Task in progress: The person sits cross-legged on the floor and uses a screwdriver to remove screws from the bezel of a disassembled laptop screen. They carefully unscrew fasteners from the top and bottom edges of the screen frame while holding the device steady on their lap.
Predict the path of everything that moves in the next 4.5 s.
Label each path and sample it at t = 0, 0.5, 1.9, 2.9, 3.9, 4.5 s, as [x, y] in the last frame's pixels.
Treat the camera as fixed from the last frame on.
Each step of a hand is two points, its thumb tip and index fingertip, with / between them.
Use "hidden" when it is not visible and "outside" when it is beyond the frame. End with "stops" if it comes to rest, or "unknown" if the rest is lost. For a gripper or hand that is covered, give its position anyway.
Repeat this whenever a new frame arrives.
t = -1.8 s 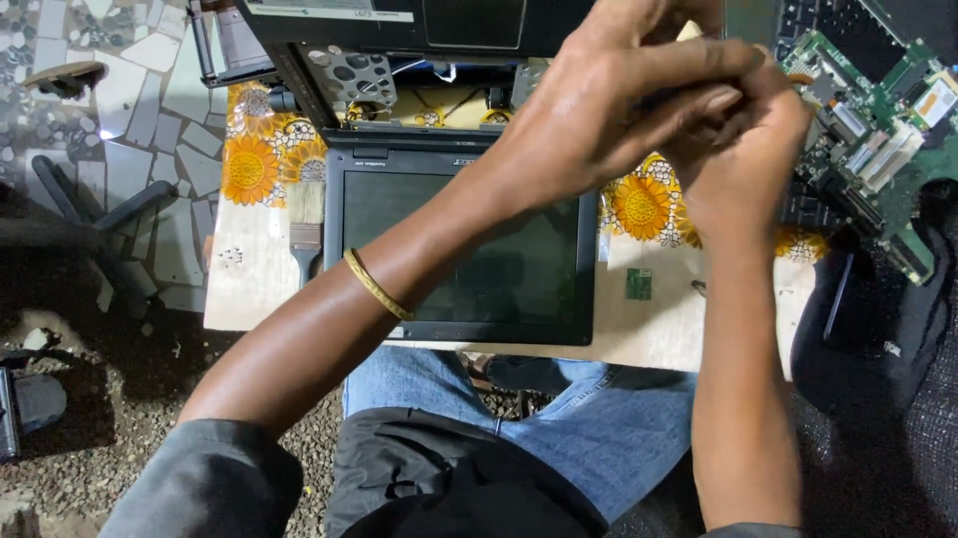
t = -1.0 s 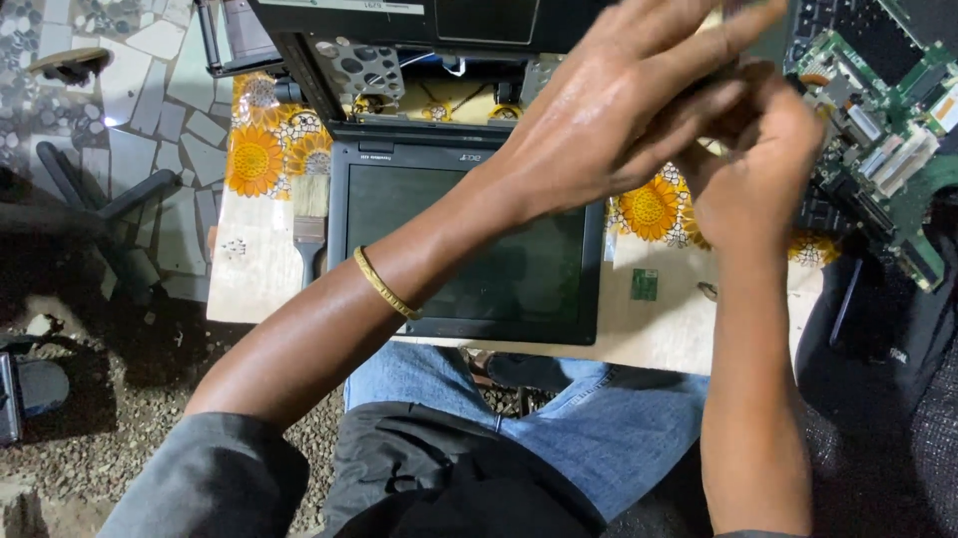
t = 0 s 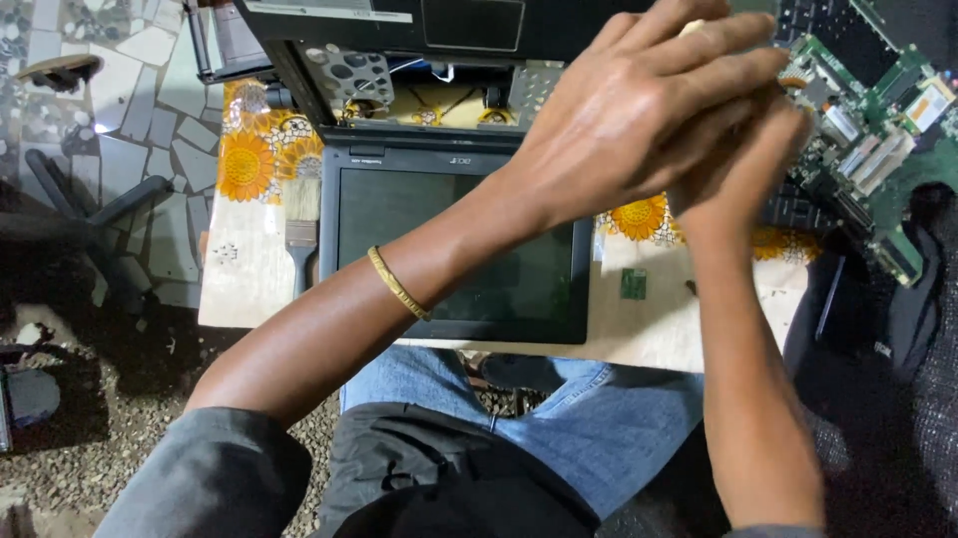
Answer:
blue-handled screwdriver: hidden hidden [353, 186] [328, 238] [291, 315] [343, 327]
left hand: [740, 107]/[780, 43] [736, 98]/[772, 37] [342, 157]/[300, 90] [304, 220]/[247, 153] [259, 309]/[200, 245] [288, 330]/[250, 256]
right hand: [734, 91]/[727, 107] [659, 122]/[679, 117] [642, 178]/[646, 159] [632, 208]/[633, 208] [640, 264]/[645, 253] [620, 272]/[624, 259]

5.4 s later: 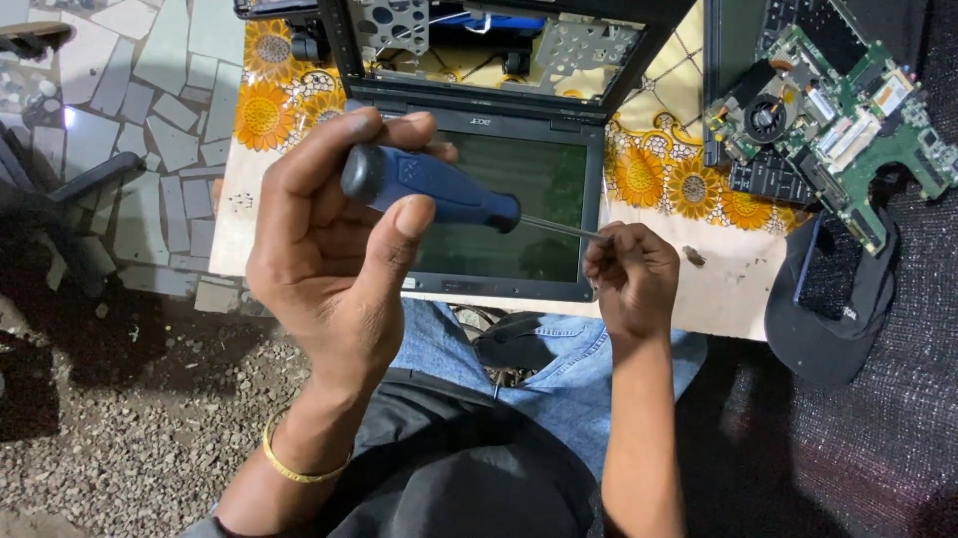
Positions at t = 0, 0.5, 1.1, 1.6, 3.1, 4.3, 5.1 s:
blue-handled screwdriver: [457, 197] [467, 207] [348, 232] [199, 280] [258, 36] [337, 234] [246, 53]
left hand: [412, 205]/[363, 124] [435, 224]/[390, 141] [355, 246]/[287, 182] [192, 288]/[112, 246] [270, 29]/[233, 4] [363, 253]/[336, 189] [280, 61]/[229, 33]
right hand: [620, 232]/[601, 243] [618, 230]/[601, 240] [541, 234]/[521, 244] [444, 257]/[431, 272] [452, 251]/[442, 258] stops

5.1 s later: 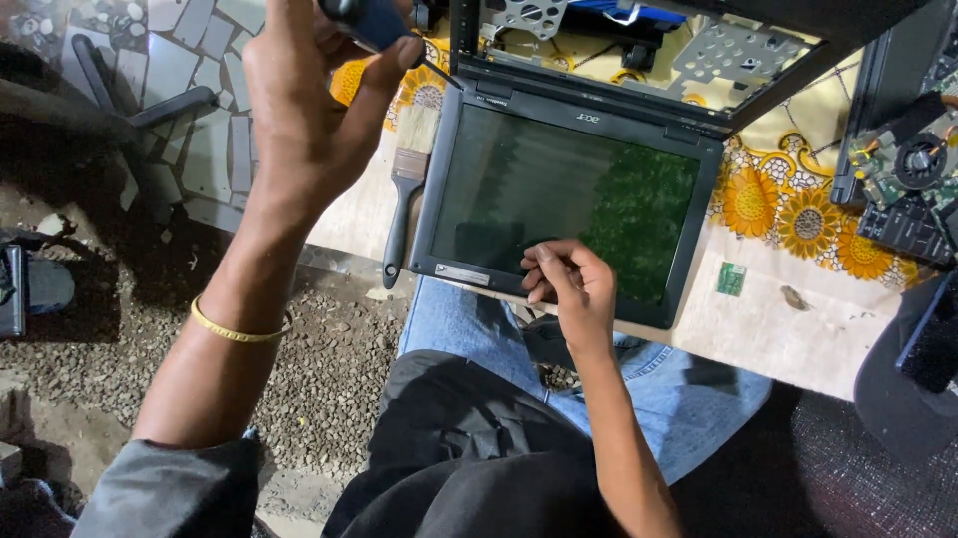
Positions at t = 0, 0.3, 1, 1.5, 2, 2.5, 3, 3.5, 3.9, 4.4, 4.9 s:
blue-handled screwdriver: [385, 28] [391, 24] [404, 32] [392, 16] [402, 21] [376, 10] [373, 10] [332, 27] [325, 44] [315, 83] [341, 140]
left hand: [417, 40]/[372, 4] [422, 38]/outside [438, 48]/[404, 5] [416, 21]/outside outside outside/[314, 18] outside/[343, 11] [302, 1]/outside [299, 27]/outside [285, 75]/[242, 57] [294, 147]/[250, 118]
right hand: [541, 252]/[528, 256] [541, 252]/[527, 255] [541, 254]/[528, 257] [540, 252]/[526, 256] [540, 251]/[525, 256] [540, 250]/[526, 254] [540, 251]/[526, 255] [540, 250]/[525, 255] [541, 250]/[526, 254] [539, 249]/[525, 253] [538, 150]/[523, 134]

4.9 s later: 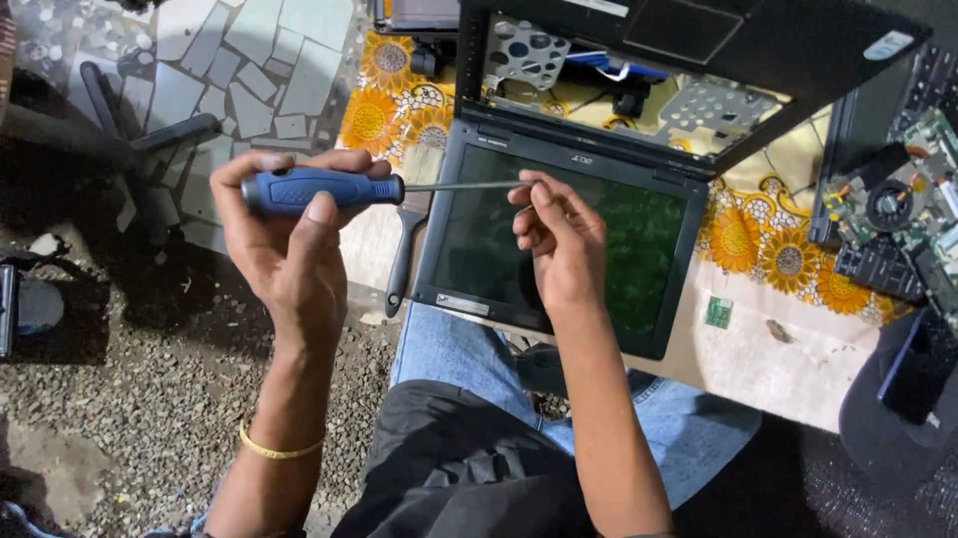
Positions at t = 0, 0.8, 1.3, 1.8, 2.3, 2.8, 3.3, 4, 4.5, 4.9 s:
blue-handled screwdriver: [364, 190] [350, 195] [352, 193] [363, 161] [398, 73] [407, 78] [413, 83] [410, 88] [396, 81] [376, 56]
left hand: [322, 197]/[282, 171] [322, 228]/[256, 202] [315, 212]/[258, 186] [365, 193]/[292, 144] [419, 85]/[379, 29] [424, 90]/[396, 33] [421, 103]/[407, 46] [421, 104]/[403, 52] [413, 88]/[374, 42] [389, 54]/[336, 7]
right hand: [538, 194]/[524, 178] [550, 181]/[532, 193] [557, 179]/[541, 197] [544, 147]/[506, 168] [491, 145]/[512, 142] [480, 140]/[499, 139] [481, 139]/[500, 139] [476, 139]/[488, 131] [481, 133]/[482, 127] [484, 143]/[488, 131]

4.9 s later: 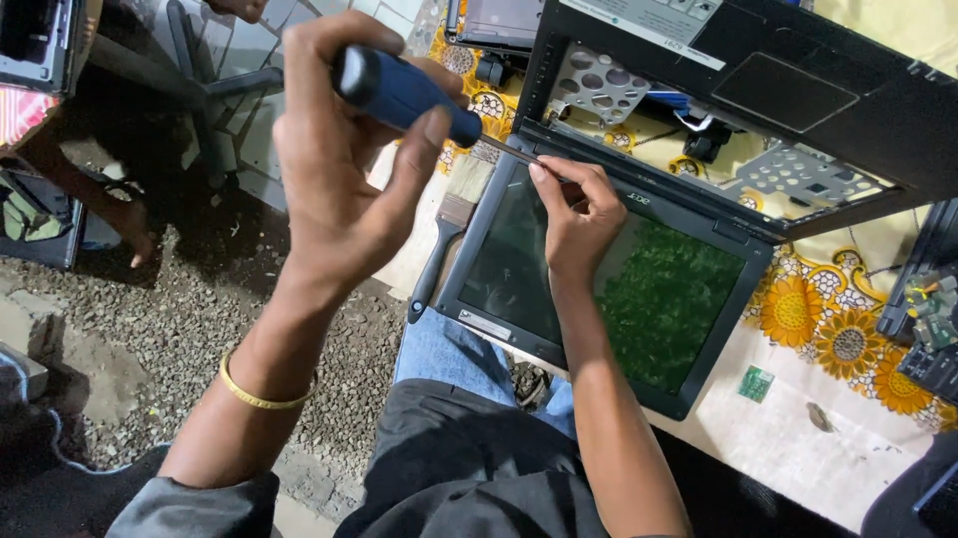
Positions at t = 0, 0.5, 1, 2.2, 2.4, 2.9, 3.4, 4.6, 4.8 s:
blue-handled screwdriver: [428, 108] [450, 102] [429, 76] [424, 90] [426, 89] [430, 90] [445, 101] stops
left hand: [442, 107]/[393, 54] [476, 107]/[434, 54] [444, 68]/[401, 28] [446, 83]/[399, 39] [446, 85]/[402, 40] [453, 86]/[407, 43] [474, 103]/[430, 56] stops

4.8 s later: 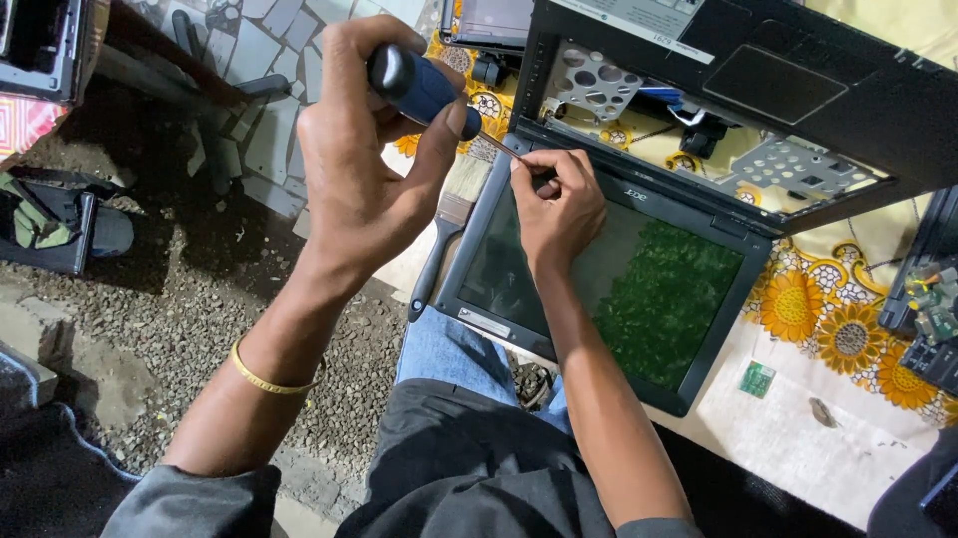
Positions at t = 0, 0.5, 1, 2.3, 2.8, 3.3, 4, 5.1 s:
blue-handled screwdriver: [434, 99] [429, 97] [433, 83] [478, 63] [511, 22] [514, 4] hidden hidden
left hand: [461, 101]/[415, 54] [456, 98]/[408, 54] [454, 80]/[414, 42] [503, 76]/[487, 11] [523, 41]/outside [535, 16]/outside [576, 29]/outside [566, 31]/outside
right hand: [523, 160]/[522, 161] [522, 161]/[522, 160] [543, 163]/[537, 153] [544, 162]/[537, 149] [545, 115]/[562, 78] [514, 59]/[510, 1] [533, 54]/[534, 36] [536, 43]/[542, 67]

